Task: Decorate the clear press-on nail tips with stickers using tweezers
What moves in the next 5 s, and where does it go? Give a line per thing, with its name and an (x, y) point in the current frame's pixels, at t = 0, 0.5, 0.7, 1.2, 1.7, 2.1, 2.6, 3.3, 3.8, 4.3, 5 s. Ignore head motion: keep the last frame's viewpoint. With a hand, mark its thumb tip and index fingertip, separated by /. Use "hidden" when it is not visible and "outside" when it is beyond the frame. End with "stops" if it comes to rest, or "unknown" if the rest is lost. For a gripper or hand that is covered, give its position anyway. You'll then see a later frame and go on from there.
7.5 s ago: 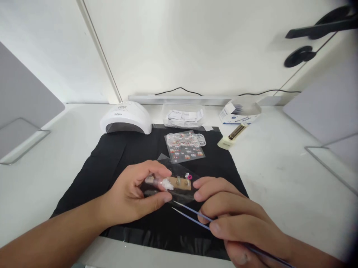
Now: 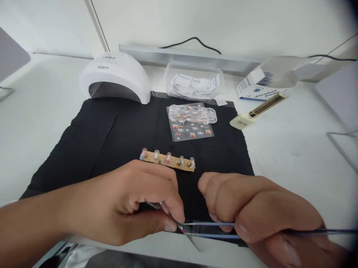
blue tweezers: (268, 232) (267, 233) (267, 233) (267, 234) (269, 224) (269, 224) (267, 226) (269, 228) (263, 226) (265, 230) (271, 229)
nearly empty clear sticker sheet: (179, 226) (179, 226) (179, 227) (179, 226) (180, 228) (180, 229) (178, 226) (162, 241) (160, 241) (160, 244) (155, 244)
left hand: (177, 220)/(184, 232) (176, 219)/(182, 229) (176, 217)/(183, 228) (176, 220)/(183, 229) (177, 223)/(182, 230) (176, 224)/(183, 233) (175, 227)/(178, 230) (184, 232)/(163, 226) (181, 227)/(163, 224) (181, 231)/(162, 227) (181, 229)/(162, 231)

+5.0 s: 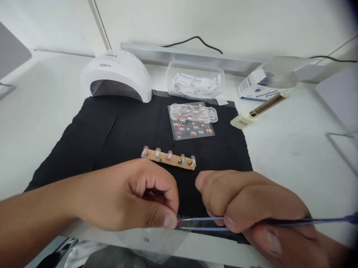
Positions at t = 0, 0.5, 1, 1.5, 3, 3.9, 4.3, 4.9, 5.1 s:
blue tweezers: (268, 222) (267, 220) (267, 222) (270, 232) (282, 168) (256, 166) (263, 164) (324, 183) (355, 199)
nearly empty clear sticker sheet: (157, 237) (157, 236) (154, 238) (154, 238) (141, 108) (181, 87) (195, 80) stops
small pink and white sticker: (178, 224) (178, 224) (173, 225) (180, 241) (201, 180) (197, 179) (199, 176) (210, 168) (212, 179)
left hand: (182, 224)/(163, 225) (180, 219)/(163, 221) (182, 219)/(163, 219) (182, 214)/(163, 217) (124, 96)/(119, 103) unknown
right hand: (260, 241)/(237, 243) (246, 227)/(227, 239) (244, 233)/(228, 252) (253, 244)/outside (250, 161)/(239, 170) (235, 162)/(228, 168) (237, 160)/(231, 168) (285, 157)/(266, 170) (304, 173)/(271, 184)

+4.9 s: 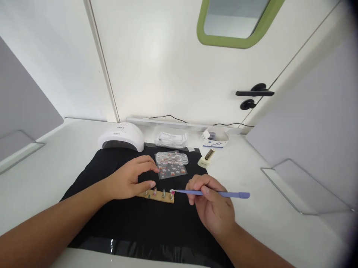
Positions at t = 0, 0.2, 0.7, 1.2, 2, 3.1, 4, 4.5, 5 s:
blue tweezers: (211, 194) (217, 198) (212, 195) (211, 192) (211, 196) (213, 198) (214, 200) (216, 203) (218, 203)
left hand: (155, 181)/(160, 174) (158, 190)/(164, 182) (169, 200)/(171, 189) (173, 198)/(171, 193) (173, 199)/(171, 196) (174, 194)/(172, 193) (173, 195)/(172, 194) (167, 197)/(171, 202) (167, 196)/(174, 201)
right hand: (200, 184)/(194, 191) (202, 190)/(196, 197) (198, 187)/(193, 194) (195, 186)/(193, 193) (195, 192)/(189, 197) (196, 193)/(189, 197) (195, 195)/(189, 199) stops

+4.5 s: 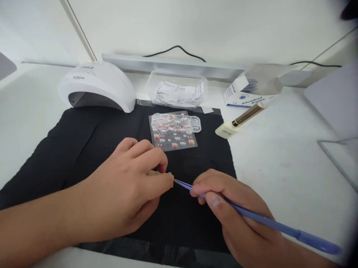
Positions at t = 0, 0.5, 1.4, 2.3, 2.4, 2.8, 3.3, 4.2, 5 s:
blue tweezers: (253, 215) (258, 216) (269, 195) (279, 192) (277, 192) (279, 193) (278, 197) (278, 197) (271, 189)
left hand: (158, 184)/(163, 190) (158, 183)/(168, 190) (161, 172)/(173, 184) (160, 175)/(174, 185) (160, 175)/(174, 185) (159, 176)/(175, 186) (159, 175)/(175, 185) (118, 113)/(123, 113) (140, 133)/(148, 121)
right hand: (206, 192)/(193, 196) (207, 192)/(195, 194) (224, 171)/(213, 175) (235, 168)/(228, 173) (234, 168)/(226, 173) (237, 169)/(228, 177) (236, 173)/(226, 180) (235, 170)/(231, 172) (234, 166)/(225, 172)

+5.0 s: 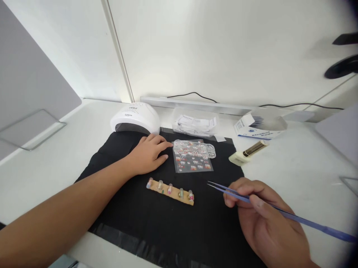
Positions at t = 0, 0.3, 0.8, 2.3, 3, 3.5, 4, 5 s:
blue tweezers: (277, 211) (267, 202) (271, 198) (265, 192) hidden (214, 238) (218, 243) (216, 245)
cartoon cat sticker sheet: (192, 159) (192, 159) (193, 161) (192, 146) (160, 178) (156, 177) (158, 193) (160, 197)
cartoon cat sticker sheet: hidden hidden hidden (197, 161) (188, 159) stops
left hand: (166, 155)/(172, 146) (165, 158)/(170, 155) (176, 153)/(175, 135) (179, 132)/(177, 135) (140, 158)/(138, 169) (145, 158)/(143, 164) (149, 170)/(142, 174) (154, 181)/(159, 175)
right hand: (247, 190)/(240, 194) (244, 185)/(237, 189) (251, 183)/(243, 188) (245, 178)/(236, 183) unknown

